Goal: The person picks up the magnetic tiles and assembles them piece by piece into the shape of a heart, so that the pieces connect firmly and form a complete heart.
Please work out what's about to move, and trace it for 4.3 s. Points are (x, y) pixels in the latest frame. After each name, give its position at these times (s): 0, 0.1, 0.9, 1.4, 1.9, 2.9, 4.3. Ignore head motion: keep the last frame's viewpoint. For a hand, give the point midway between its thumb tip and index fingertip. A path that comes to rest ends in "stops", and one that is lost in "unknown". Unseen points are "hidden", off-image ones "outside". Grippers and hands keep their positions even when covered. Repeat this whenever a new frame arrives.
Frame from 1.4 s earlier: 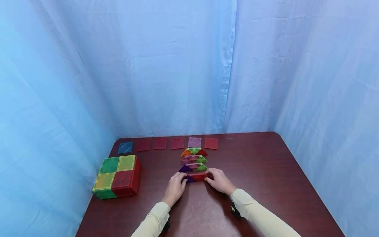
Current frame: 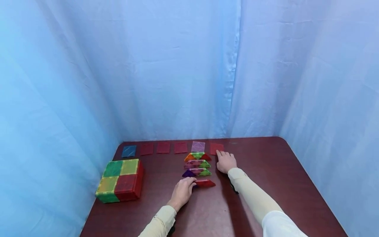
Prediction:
purple and red trapezoid tile panel: (201, 183) (201, 183) (204, 186) (211, 190) (211, 191) (209, 190) (208, 191)
red square magnetic tile: (217, 149) (221, 153) (228, 163) (229, 174) (226, 182) (223, 182) (222, 182)
left hand: (199, 181) (199, 181) (202, 184) (209, 187) (210, 188) (209, 186) (198, 170)
right hand: (220, 155) (223, 156) (230, 161) (231, 173) (226, 179) (222, 179) (221, 179)

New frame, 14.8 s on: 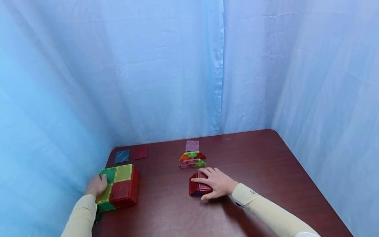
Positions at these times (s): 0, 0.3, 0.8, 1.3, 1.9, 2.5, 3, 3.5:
multicolored square box of magnetic tiles: (117, 187) (117, 187) (139, 193) (167, 197) (190, 195) (207, 191) (210, 190) (238, 176)
purple and red trapezoid tile panel: (205, 194) (205, 194) (211, 187) (224, 174) (225, 173) (228, 176) (231, 175) (253, 157)
red square magnetic tile: (205, 181) (205, 181) (214, 176) hidden hidden hidden hidden hidden
red square magnetic tile: (194, 184) (193, 184) (201, 179) hidden hidden hidden hidden hidden
right hand: (200, 187) (199, 186) (207, 177) (223, 162) (227, 162) (231, 164) (234, 161) (256, 151)

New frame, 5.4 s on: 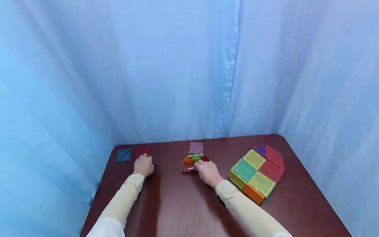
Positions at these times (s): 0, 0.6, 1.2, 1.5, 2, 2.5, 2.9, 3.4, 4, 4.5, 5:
pink and green trapezoid tile panel: (195, 169) (198, 181) stops
red square magnetic tile: (142, 153) (147, 156) (163, 173) (166, 174) (177, 175) (185, 176) stops
left hand: (154, 162) (154, 164) (169, 172) (170, 172) (182, 173) (190, 175) stops
right hand: (200, 168) (203, 178) (204, 179) (204, 180) (205, 180) (204, 181) (203, 182) (206, 174) (203, 155) (206, 157) (204, 159)

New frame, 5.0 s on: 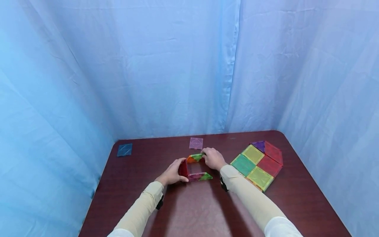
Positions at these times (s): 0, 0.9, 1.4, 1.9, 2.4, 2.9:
right hand: (204, 154) (201, 146) (199, 142) (202, 146) (205, 147) (206, 139)

